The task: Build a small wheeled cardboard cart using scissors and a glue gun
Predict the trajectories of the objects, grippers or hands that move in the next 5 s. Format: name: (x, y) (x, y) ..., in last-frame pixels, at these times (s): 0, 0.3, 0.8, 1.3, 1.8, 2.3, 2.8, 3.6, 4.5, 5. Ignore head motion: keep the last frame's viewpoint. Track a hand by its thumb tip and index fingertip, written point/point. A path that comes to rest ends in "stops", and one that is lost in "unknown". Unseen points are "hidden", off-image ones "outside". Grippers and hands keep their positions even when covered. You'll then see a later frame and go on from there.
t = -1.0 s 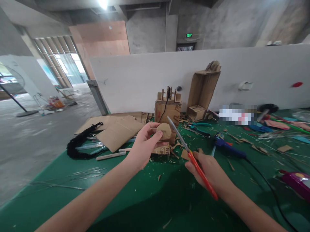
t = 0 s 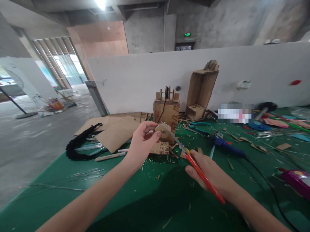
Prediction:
round cardboard wheel stack: (162, 131) (161, 131) (163, 134) (163, 135) (163, 135) (168, 137) (164, 134) (166, 136) stops
left hand: (162, 131)/(158, 127) (160, 131)/(157, 127) (163, 133)/(159, 129) (163, 134)/(160, 130) (163, 134)/(160, 130) (167, 138)/(164, 134) (165, 135)/(161, 125) (167, 137)/(164, 129) stops
right hand: (185, 165)/(184, 160) (184, 164)/(185, 162) (184, 163)/(189, 164) (184, 162)/(194, 169) (184, 165)/(191, 167) (185, 163)/(194, 168) (186, 159)/(193, 167) (183, 164)/(185, 160) (184, 163)/(188, 157) (185, 161)/(193, 161)

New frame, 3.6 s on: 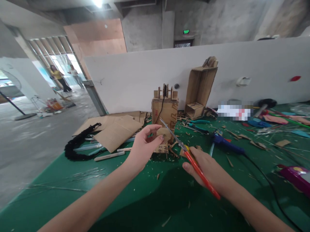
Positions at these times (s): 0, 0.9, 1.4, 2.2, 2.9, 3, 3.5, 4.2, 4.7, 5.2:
scissors with red and yellow handles: (189, 157) (188, 156) (188, 155) (193, 150) (190, 156) (189, 158) (190, 154) (189, 156) stops
round cardboard wheel stack: (164, 135) (163, 136) (163, 136) (165, 131) (158, 131) (158, 132) (160, 133) (158, 127) (162, 131) (163, 132)
left hand: (165, 136)/(162, 128) (165, 137)/(162, 130) (163, 137)/(162, 130) (166, 139)/(164, 124) (164, 138)/(157, 123) (165, 138)/(156, 126) (163, 133)/(160, 126) (158, 130)/(153, 125) (164, 135)/(157, 130) (164, 136)/(162, 130)
right hand: (182, 162)/(184, 159) (183, 161)/(187, 155) (184, 159)/(192, 160) (186, 155)/(187, 159) (184, 165)/(183, 160) (183, 166)/(184, 162) (183, 159)/(185, 162) (182, 163)/(185, 161) (181, 161)/(185, 160) (182, 159)/(188, 160)

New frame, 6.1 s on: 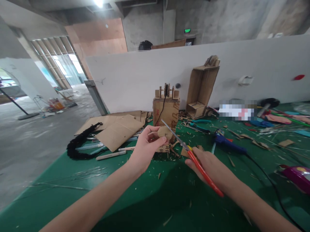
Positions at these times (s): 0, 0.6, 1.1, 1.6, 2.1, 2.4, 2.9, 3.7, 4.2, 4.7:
left hand: (166, 137)/(162, 132) (166, 137)/(163, 132) (167, 137)/(163, 132) (168, 137)/(165, 132) (165, 134)/(159, 125) (165, 133)/(156, 129) (165, 134)/(158, 129) (166, 136)/(162, 129) (165, 134)/(161, 126) (168, 138)/(167, 132)

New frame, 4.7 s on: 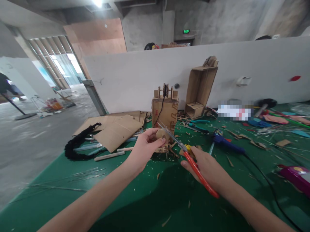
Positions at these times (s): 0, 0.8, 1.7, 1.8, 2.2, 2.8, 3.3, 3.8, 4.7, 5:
scissors with red and yellow handles: (186, 155) (187, 155) (187, 155) (186, 155) (187, 155) (187, 156) (188, 156) (189, 152) (197, 147) (206, 137)
round cardboard wheel stack: (162, 135) (162, 136) (163, 136) (163, 137) (162, 137) (162, 137) (165, 138) (163, 136) (160, 128) (160, 129)
left hand: (167, 138)/(166, 132) (167, 140)/(169, 135) (168, 141)/(169, 135) (168, 141)/(170, 135) (167, 140)/(169, 134) (167, 141)/(169, 135) (169, 143)/(173, 138) (167, 139)/(164, 135) (163, 137)/(160, 123) (163, 136)/(159, 126)
right hand: (181, 160)/(188, 160) (183, 160)/(191, 161) (183, 161)/(189, 159) (183, 160)/(189, 158) (183, 159)/(190, 159) (182, 164)/(190, 159) (182, 162)/(192, 160) (184, 158)/(192, 162) (188, 152)/(194, 163) (195, 140)/(197, 153)

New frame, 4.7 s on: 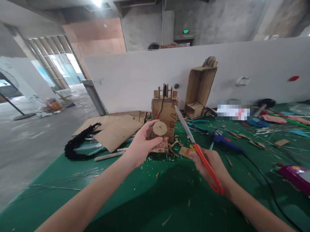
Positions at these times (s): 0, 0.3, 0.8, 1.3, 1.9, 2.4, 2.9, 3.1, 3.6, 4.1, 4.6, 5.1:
scissors with red and yellow handles: (196, 147) (205, 137) (195, 141) (183, 137) (187, 137) stops
round cardboard wheel stack: (160, 128) (160, 128) (150, 123) (160, 135) (174, 153) (170, 166) (181, 165) (172, 164) (173, 164) (177, 167) (181, 168) (176, 174)
thin wooden axle stick: hidden hidden (150, 119) (156, 135) (170, 151) (162, 160) (140, 140) (153, 154) (163, 159) (165, 173) (161, 169) (164, 169)
left hand: (163, 136)/(160, 123) (163, 135)/(158, 125) (153, 129)/(150, 120) (161, 143)/(162, 131) (165, 153)/(167, 154) (158, 159)/(151, 168) (134, 141)/(138, 143) (149, 152)/(151, 157) (157, 160)/(161, 161) (159, 168)/(161, 172) (153, 165)/(156, 169) (160, 170)/(162, 171)
right hand: (188, 151)/(194, 162) (195, 139)/(197, 153) (189, 141)/(194, 151) (181, 141)/(181, 127) (175, 158)/(171, 146) (168, 173)/(164, 162) (178, 170)/(176, 162) (170, 174)/(168, 160) (178, 169)/(174, 166) (179, 174)/(171, 159) (190, 176)/(173, 162) (178, 182)/(177, 176)

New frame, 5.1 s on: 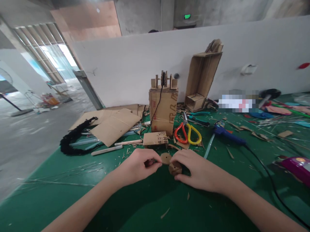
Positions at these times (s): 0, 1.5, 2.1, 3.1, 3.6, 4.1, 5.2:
round cardboard wheel stack: (175, 168) (171, 168) (171, 168) (172, 169) (172, 167) (171, 160) (166, 156)
thin wooden axle stick: (162, 164) hidden hidden hidden hidden hidden (186, 164)
left hand: (158, 164)/(161, 165) (162, 156)/(163, 165) (163, 156)/(168, 151) (168, 163)/(174, 158) (168, 165)/(176, 151) (170, 170)/(166, 146) (170, 161)/(174, 161)
right hand: (177, 176)/(176, 170) (172, 178)/(173, 170) (170, 177)/(173, 170) (173, 177)/(171, 171) (172, 174)/(170, 170) (174, 167)/(173, 170) (174, 157)/(170, 159)

